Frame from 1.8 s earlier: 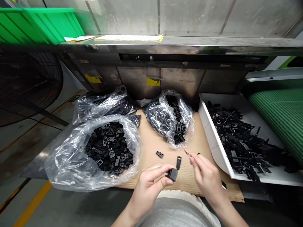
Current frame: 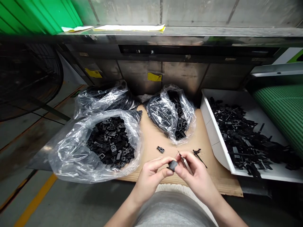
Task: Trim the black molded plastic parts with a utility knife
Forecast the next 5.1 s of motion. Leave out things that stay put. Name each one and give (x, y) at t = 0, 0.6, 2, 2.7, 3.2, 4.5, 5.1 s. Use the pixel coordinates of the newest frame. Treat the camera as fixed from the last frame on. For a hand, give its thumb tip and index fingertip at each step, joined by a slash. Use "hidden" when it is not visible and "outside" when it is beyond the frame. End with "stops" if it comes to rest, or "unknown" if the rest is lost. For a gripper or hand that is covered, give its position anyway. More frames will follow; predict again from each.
utility knife: (187, 165) (190, 165) (189, 164) (188, 170) (190, 171) (192, 168) (193, 160)
boxy black plastic buckle: (172, 166) (160, 158) (167, 159) (167, 163) (168, 164) (165, 160) (167, 162)
left hand: (175, 170)/(179, 161) (157, 149)/(164, 154) (169, 161)/(175, 155) (169, 165)/(175, 162) (169, 167)/(176, 164) (168, 165)/(172, 162) (170, 165)/(174, 169)
right hand: (175, 165)/(177, 162) (181, 163)/(182, 168) (183, 165)/(174, 160) (178, 168)/(177, 179) (179, 168)/(175, 173) (180, 170)/(173, 160) (186, 158)/(180, 156)

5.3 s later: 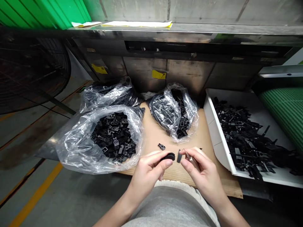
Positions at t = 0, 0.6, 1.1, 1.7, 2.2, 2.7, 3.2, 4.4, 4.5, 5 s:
utility knife: (193, 161) (195, 158) (197, 166) (190, 160) (184, 162) (186, 160) (188, 163) (193, 163) (192, 164) (199, 158)
boxy black plastic buckle: (169, 156) (169, 156) (174, 152) (165, 153) (167, 151) hidden hidden hidden hidden hidden
small black plastic buckle: (161, 146) (161, 146) (161, 146) (161, 146) (161, 146) (161, 146) (166, 147) (179, 150) (178, 152) (178, 156)
left hand: (172, 160)/(175, 164) (172, 160)/(175, 155) (173, 160)/(171, 141) (165, 153)/(164, 146) (165, 155)/(166, 142) (123, 139)/(126, 137) (167, 149)/(169, 147) (178, 159)/(182, 155) (177, 158)/(181, 154) (177, 161)/(179, 155)
right hand: (182, 160)/(178, 156) (184, 153)/(185, 165) (178, 161)/(175, 154) (182, 163)/(183, 155) (176, 162)/(171, 147) (180, 158)/(176, 155) (185, 162)/(179, 155) (186, 156)/(184, 169) (183, 160)/(184, 174) (188, 149)/(189, 157)

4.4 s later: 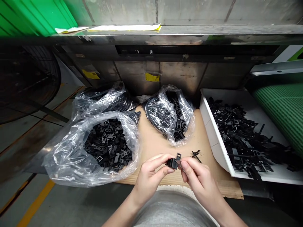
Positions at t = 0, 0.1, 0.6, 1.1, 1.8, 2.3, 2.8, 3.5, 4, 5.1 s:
utility knife: (190, 171) (190, 172) (196, 164) (195, 176) (189, 179) (189, 178) (193, 172) (196, 170) (198, 170) (192, 176)
small black plastic buckle: (172, 163) (171, 165) (172, 168) (166, 165) (165, 172) (167, 173) (167, 167) (169, 175) (170, 172) (174, 179)
left hand: (174, 168)/(179, 163) (173, 167)/(177, 162) (174, 169)/(176, 162) (168, 165)/(171, 157) (168, 169)/(175, 166) (168, 170)/(176, 167) (169, 166)/(173, 164) (173, 171)/(178, 176) (168, 170)/(177, 164) (170, 173)/(178, 169)
right hand: (182, 164)/(182, 178) (179, 168)/(181, 183) (184, 156)/(186, 164) (183, 172)/(177, 167) (178, 175)/(175, 183) (176, 176)/(174, 186) (184, 170)/(174, 165) (184, 169)/(177, 163) (189, 169)/(182, 163) (182, 179)/(183, 190)

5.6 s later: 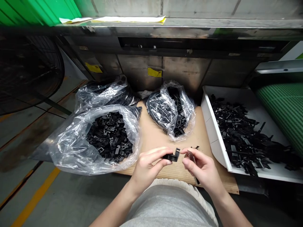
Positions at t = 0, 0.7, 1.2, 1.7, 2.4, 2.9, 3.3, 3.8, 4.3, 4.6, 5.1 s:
utility knife: (193, 162) (191, 159) (189, 168) (182, 164) (182, 155) (187, 161) (197, 166) (207, 159) (193, 160) (191, 165) (184, 162)
flat black slotted plastic clip: (177, 153) (177, 153) (177, 153) (177, 153) (175, 153) (167, 154) (169, 152) (170, 157) (167, 153) (171, 157) (157, 156)
left hand: (170, 160)/(175, 153) (173, 161)/(176, 154) (170, 160)/(178, 154) (167, 158)/(171, 151) (148, 148)/(151, 145) (166, 158)/(172, 153) (167, 159)/(172, 153) (166, 162)/(173, 154) (162, 152)/(164, 151) (166, 156)/(168, 155) (163, 152)/(168, 153)
right hand: (182, 158)/(179, 154) (180, 153)/(178, 157) (179, 155)/(181, 166) (169, 163)/(168, 159) (173, 152)/(175, 156) (180, 161)/(173, 153) (181, 160)/(177, 156) (192, 150)/(187, 149) (186, 156)/(179, 149) (183, 157)/(179, 155) (176, 165)/(169, 152)

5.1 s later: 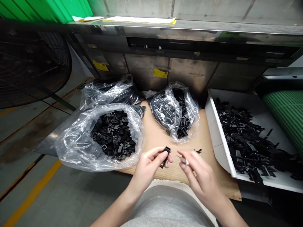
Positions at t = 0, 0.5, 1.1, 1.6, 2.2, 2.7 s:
utility knife: (189, 164) (197, 162) (197, 165) (192, 171) (194, 165) (184, 160)
flat black slotted plastic clip: (165, 157) (174, 157) (173, 154) (172, 160) (173, 163) (165, 166)
left hand: (169, 153)/(173, 154) (173, 159)/(177, 161) (171, 155)/(175, 161) (171, 154)/(174, 166) (173, 158)/(174, 171) (167, 159)/(167, 174)
right hand: (181, 167)/(174, 154) (185, 157)/(179, 155) (185, 161)/(178, 159) (185, 168)/(177, 167) (183, 163)/(178, 160) (179, 161)/(175, 160)

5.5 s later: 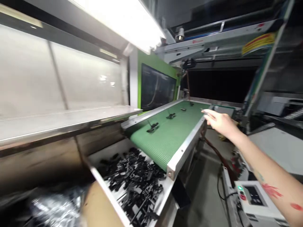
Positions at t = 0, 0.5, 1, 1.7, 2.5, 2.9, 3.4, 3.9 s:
utility knife: (209, 115) (146, 124) (81, 220) outside outside hidden hidden outside
black plastic sprue runner: (152, 128) (146, 132) outside hidden hidden hidden hidden hidden
right hand: (204, 117)/(203, 114) (141, 125)/(143, 123) outside outside outside unknown

